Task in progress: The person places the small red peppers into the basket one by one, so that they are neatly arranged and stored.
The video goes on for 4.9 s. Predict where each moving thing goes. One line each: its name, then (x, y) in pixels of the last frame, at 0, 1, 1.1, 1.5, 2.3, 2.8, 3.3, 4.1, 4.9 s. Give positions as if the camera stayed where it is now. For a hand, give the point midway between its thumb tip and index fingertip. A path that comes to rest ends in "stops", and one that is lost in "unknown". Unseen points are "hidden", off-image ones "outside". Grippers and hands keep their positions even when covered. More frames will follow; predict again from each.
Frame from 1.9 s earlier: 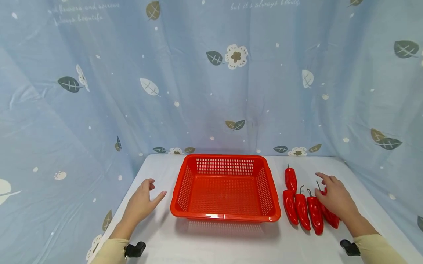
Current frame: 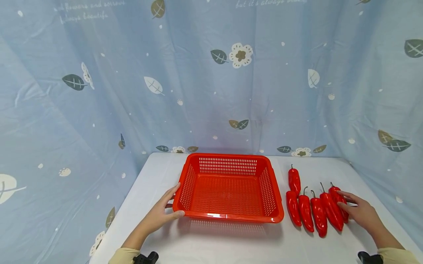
small red pepper: (339, 203) (342, 202) (343, 201) (341, 200) (330, 197) (323, 196) (314, 194) (304, 192) (294, 185)
right hand: (339, 200) (344, 198) (345, 198) (343, 195) (332, 192) (325, 192) (315, 193) (304, 190) (294, 183)

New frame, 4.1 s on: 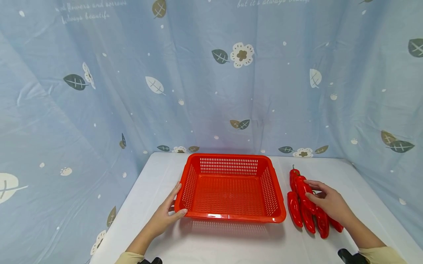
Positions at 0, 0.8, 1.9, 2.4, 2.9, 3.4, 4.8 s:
small red pepper: (305, 193) (295, 186) (279, 178) (270, 175) (266, 171) (260, 169) (241, 170)
right hand: (306, 191) (295, 184) (279, 175) (269, 171) (264, 168) (259, 165) (238, 167)

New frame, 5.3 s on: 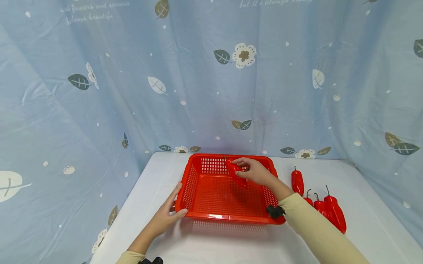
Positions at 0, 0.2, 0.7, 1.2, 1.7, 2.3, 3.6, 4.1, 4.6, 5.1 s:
small red pepper: (237, 173) (234, 174) (227, 180) (221, 182) (217, 182) (213, 185) (205, 196) stops
right hand: (233, 170) (229, 171) (222, 178) (216, 180) (212, 180) (208, 183) (203, 191) (203, 192) (207, 189) (210, 187)

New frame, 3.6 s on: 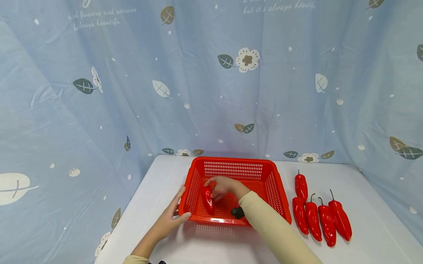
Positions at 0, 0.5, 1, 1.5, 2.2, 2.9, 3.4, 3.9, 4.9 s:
right hand: (206, 194) (206, 195) (210, 192) (213, 190) (220, 187) (231, 182) (241, 178) (249, 175) (269, 173)

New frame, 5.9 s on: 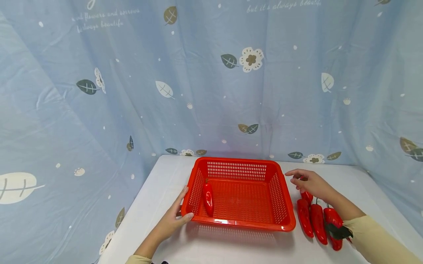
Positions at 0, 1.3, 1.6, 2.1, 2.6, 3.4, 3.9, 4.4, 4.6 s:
right hand: (288, 180) (317, 191) (325, 194) (336, 200) unknown

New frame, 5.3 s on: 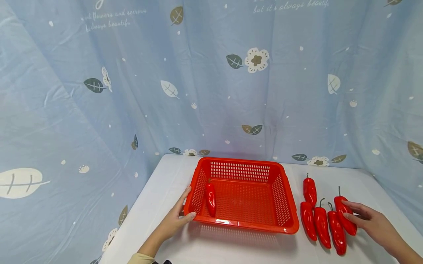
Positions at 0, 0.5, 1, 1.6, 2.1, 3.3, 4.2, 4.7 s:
small red pepper: (346, 216) (337, 214) (330, 211) (321, 205) (315, 201) (296, 195) (279, 188) (271, 184)
right hand: (344, 211) (336, 210) (329, 206) (321, 200) (315, 197) (293, 190) (277, 183) (268, 179)

